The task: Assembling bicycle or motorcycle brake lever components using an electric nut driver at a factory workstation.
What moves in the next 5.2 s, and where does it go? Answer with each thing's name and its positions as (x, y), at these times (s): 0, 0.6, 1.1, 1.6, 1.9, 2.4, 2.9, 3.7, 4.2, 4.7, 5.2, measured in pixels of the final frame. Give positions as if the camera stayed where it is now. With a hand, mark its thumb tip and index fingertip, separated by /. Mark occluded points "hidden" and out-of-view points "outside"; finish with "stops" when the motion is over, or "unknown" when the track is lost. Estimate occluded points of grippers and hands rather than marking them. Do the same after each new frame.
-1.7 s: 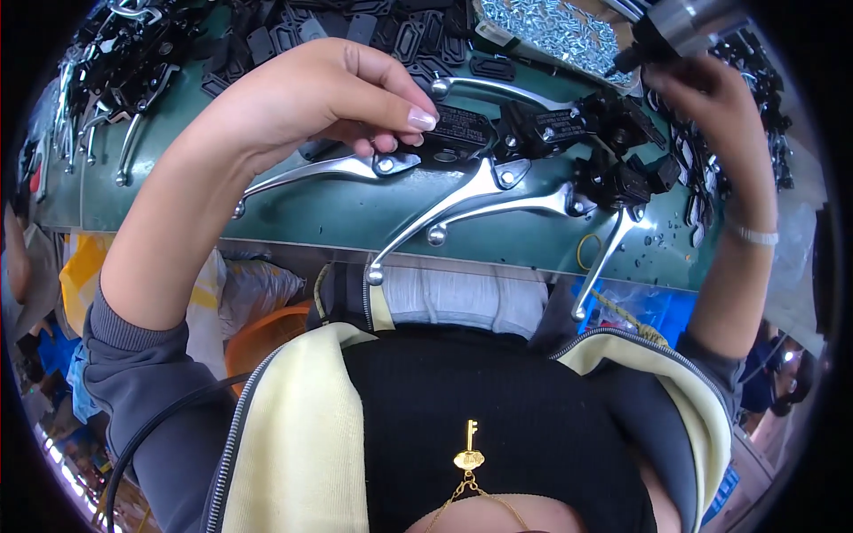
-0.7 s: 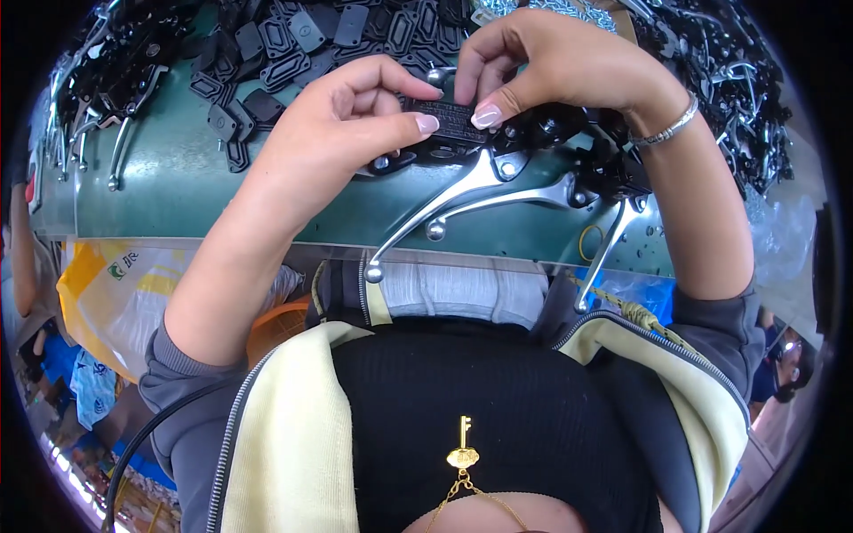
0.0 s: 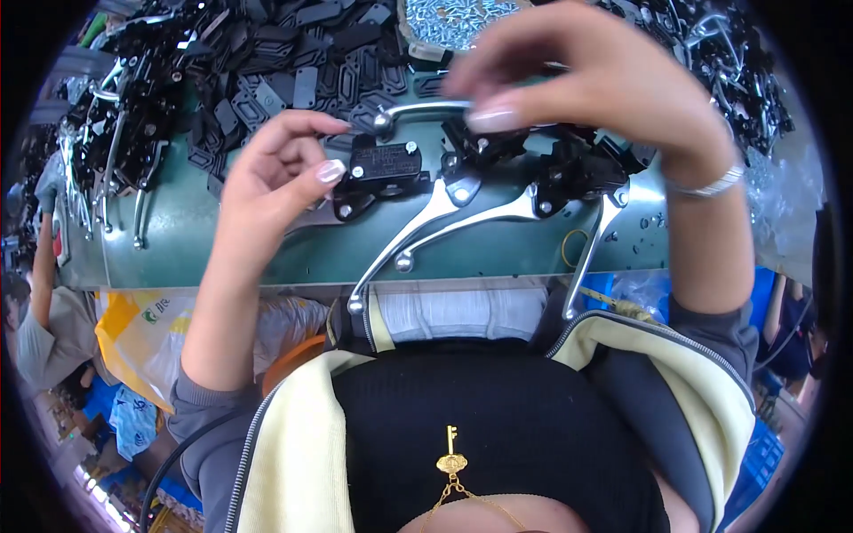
left hand: (340, 165)/(344, 134) (438, 42)/(441, 32) (414, 8)/outside (379, 41)/(370, 28) (561, 185)/(553, 172) (564, 174)/(548, 164) (554, 178)/(538, 148) (505, 44)/(493, 33) (540, 18)/(532, 14) (622, 155)/(614, 142) (620, 163)/(612, 160)
right hand: (507, 156)/(464, 108) (518, 45)/(503, 24) (663, 126)/(644, 99) (618, 170)/(615, 148) (599, 170)/(596, 151) (588, 175)/(584, 160) (579, 173)/(576, 154) (540, 35)/(539, 25) (544, 25)/(536, 14) (562, 16)/(549, 8) (627, 110)/(614, 113)

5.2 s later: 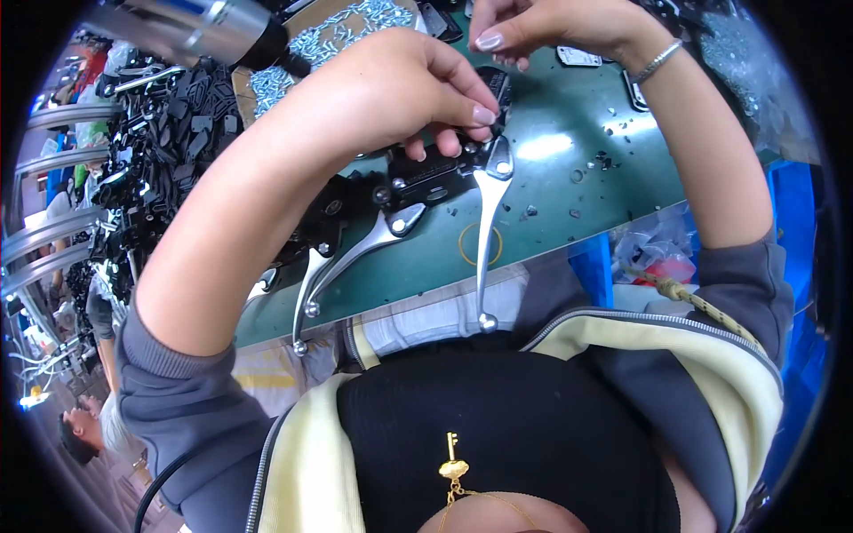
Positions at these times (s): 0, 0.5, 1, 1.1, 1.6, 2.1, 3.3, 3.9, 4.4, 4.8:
left hand: (484, 120)/(486, 118) (482, 114)/(480, 119) (483, 118)/(473, 122) (479, 122)/(467, 124) (492, 127)/(472, 131) (368, 39)/(352, 33) (331, 47)/(323, 42) (372, 99)/(367, 98) (388, 107)/(386, 95) (405, 103)/(398, 94)
right hand: (482, 48)/(481, 58) (462, 73)/(470, 83) (463, 64)/(472, 74) (450, 49)/(461, 56) outside/(389, 4) (392, 30)/(389, 25) (436, 95)/(433, 89) (429, 96)/(419, 85) (429, 96)/(414, 89) (431, 83)/(420, 74)

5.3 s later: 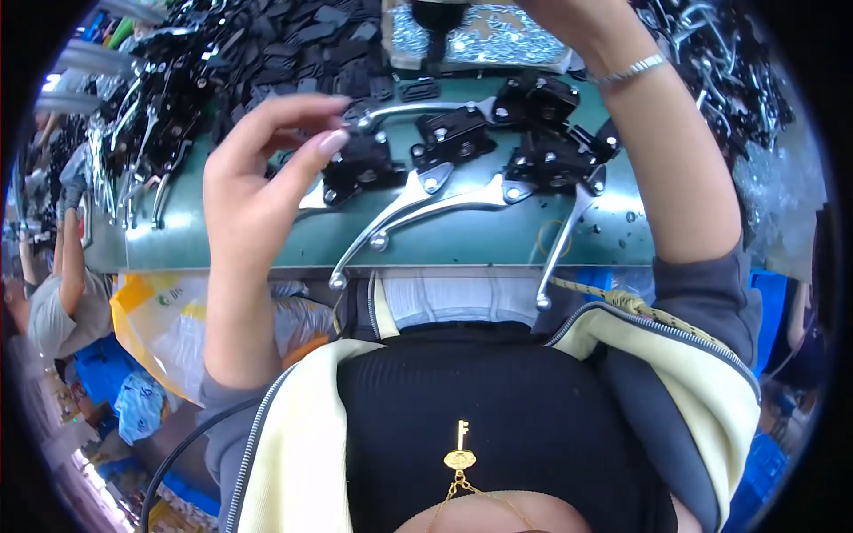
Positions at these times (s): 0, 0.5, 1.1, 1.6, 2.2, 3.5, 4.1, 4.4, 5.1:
silver and black electric nut driver: (440, 13) (418, 55) (356, 94) (356, 90) (358, 96) (348, 99) (415, 73) (392, 82) (370, 92)
silver brake lever with black reservoir: (340, 185) (372, 173) (383, 178) (382, 176) (383, 177) (390, 174) stops
left hand: (335, 140)/(334, 106) (367, 174)/(361, 158) (369, 192)/(358, 182) (367, 191)/(357, 178) (368, 194)/(358, 182) (376, 192)/(366, 182) stops
right hand: outside outside (300, 49)/outside (317, 37)/outside (327, 32)/outside (354, 29)/outside outside outside outside/(349, 61)

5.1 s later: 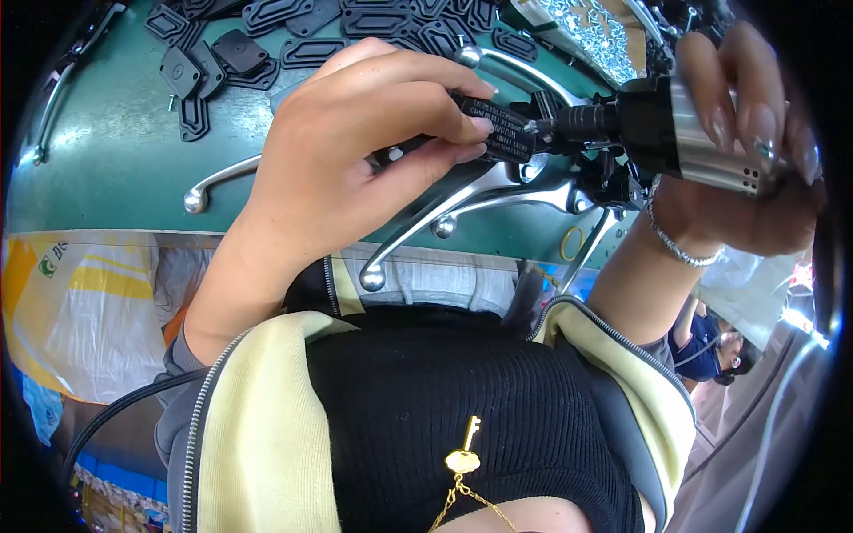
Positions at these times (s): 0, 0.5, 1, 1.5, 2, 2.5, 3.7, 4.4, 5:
silver and black electric nut driver: (700, 131) (704, 135) (701, 132) (699, 132) (783, 187) (716, 126) (700, 120) (697, 100) (680, 92)
silver brake lever with black reservoir: (485, 136) (485, 137) (487, 137) (476, 128) (480, 119) (432, 116) (446, 106) (453, 105) (455, 107)
left hand: (445, 148)/(448, 137) (445, 152)/(452, 136) (442, 154)/(452, 137) (439, 143)/(447, 129) (437, 133)/(443, 119) (450, 124)/(453, 99) (480, 125)/(471, 96) (486, 132)/(497, 74) (468, 131)/(485, 70)

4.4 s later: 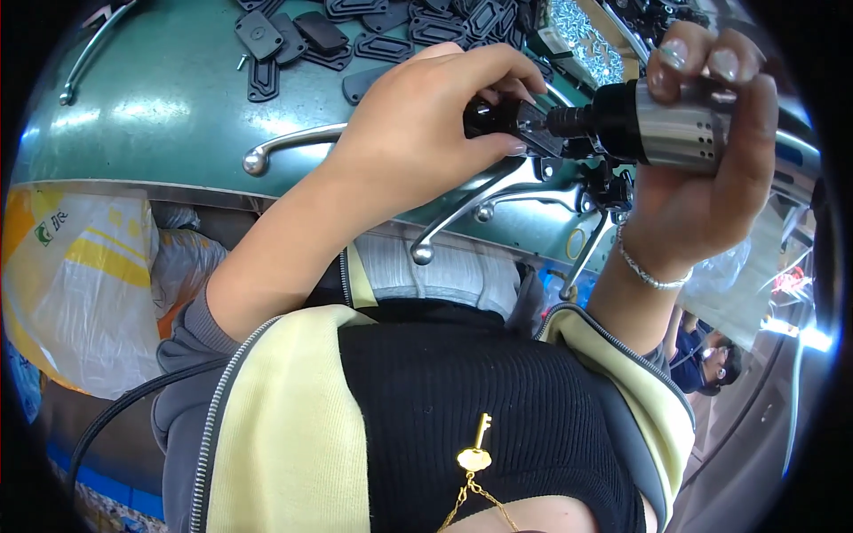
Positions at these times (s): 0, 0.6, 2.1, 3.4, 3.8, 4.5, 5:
silver and black electric nut driver: (680, 125) (669, 120) (708, 169) (700, 161) (695, 162) (694, 174) (690, 171)
silver brake lever with black reservoir: (493, 120) (494, 121) (461, 104) stops
silver brake lever with black reservoir: (541, 169) (541, 169) (510, 143) (563, 150) (564, 154) stops
left hand: (514, 146)/(529, 99) (498, 144)/(520, 95) (411, 192)/(434, 152) (551, 155)/(555, 151) stops

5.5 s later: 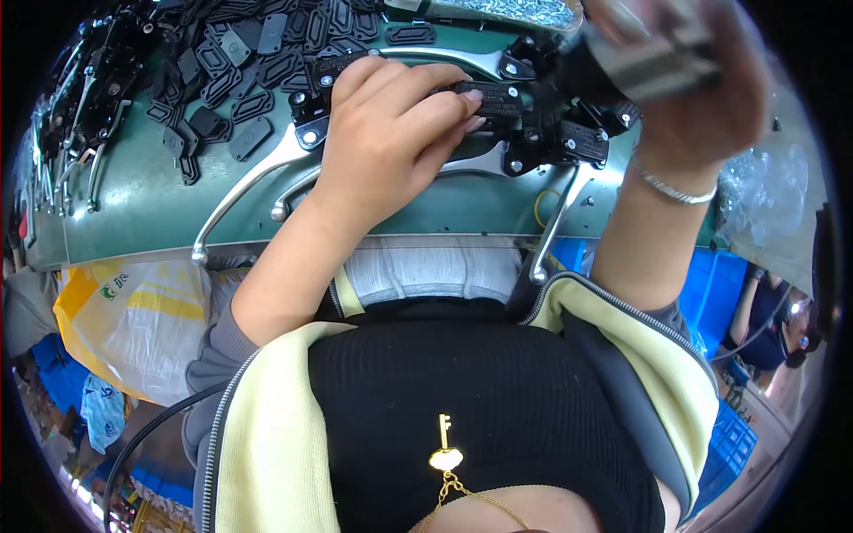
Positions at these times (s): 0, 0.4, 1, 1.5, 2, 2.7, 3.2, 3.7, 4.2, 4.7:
silver and black electric nut driver: (640, 64) (613, 40) (577, 54) (543, 55) (563, 63) (576, 40) (584, 49) (577, 45) (563, 34) (559, 44)
left hand: (467, 120)/(465, 107) (468, 125)/(462, 105) (469, 121)/(457, 107) (475, 121)/(465, 103) (483, 122)/(467, 97) (479, 122)/(468, 85) (484, 126)/(477, 86) (482, 121)/(475, 83) (478, 120)/(476, 79) (479, 104)/(465, 72)

